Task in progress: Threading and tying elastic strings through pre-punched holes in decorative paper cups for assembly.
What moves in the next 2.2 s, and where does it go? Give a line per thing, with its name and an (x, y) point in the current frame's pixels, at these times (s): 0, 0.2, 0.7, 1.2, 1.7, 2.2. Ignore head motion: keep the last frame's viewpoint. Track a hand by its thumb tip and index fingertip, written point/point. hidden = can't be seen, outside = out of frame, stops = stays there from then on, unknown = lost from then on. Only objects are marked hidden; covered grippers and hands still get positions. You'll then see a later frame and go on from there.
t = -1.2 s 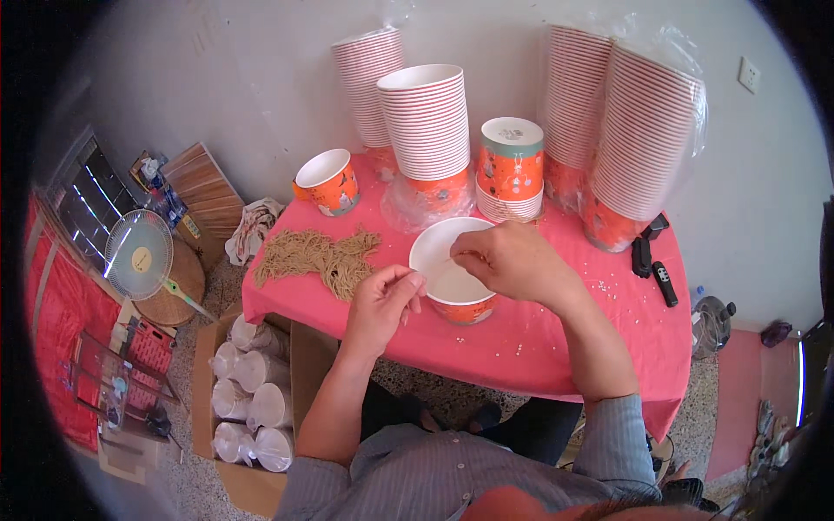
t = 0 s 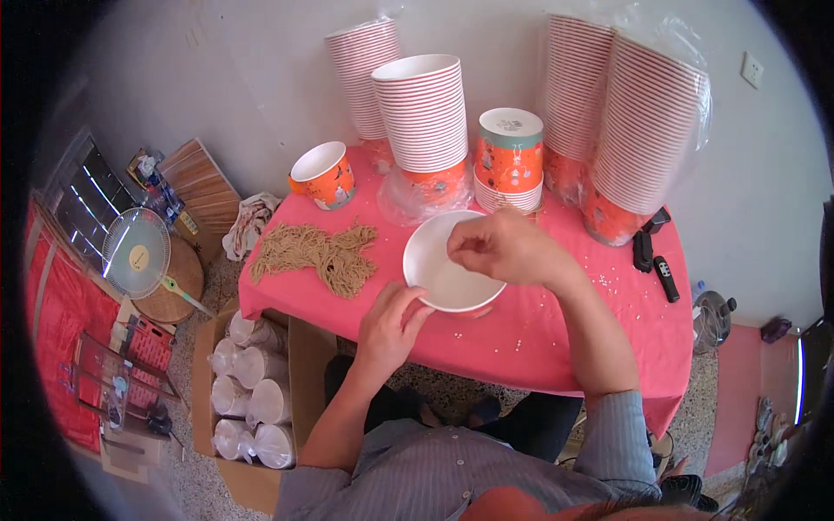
orange paper bucket with white interior: (455, 264) (457, 279) (448, 292) (451, 279) (452, 276) (457, 250)
left hand: (429, 310)/(423, 291) (423, 326)/(421, 309) (419, 343)/(419, 332) (420, 336)/(419, 321) (423, 334)/(421, 318) (416, 297)/(416, 281)
right hand: (463, 257)/(458, 251) (455, 291)/(446, 284) (436, 311)/(432, 307) (431, 307)/(431, 304) (429, 309)/(430, 304) (433, 269)/(430, 263)

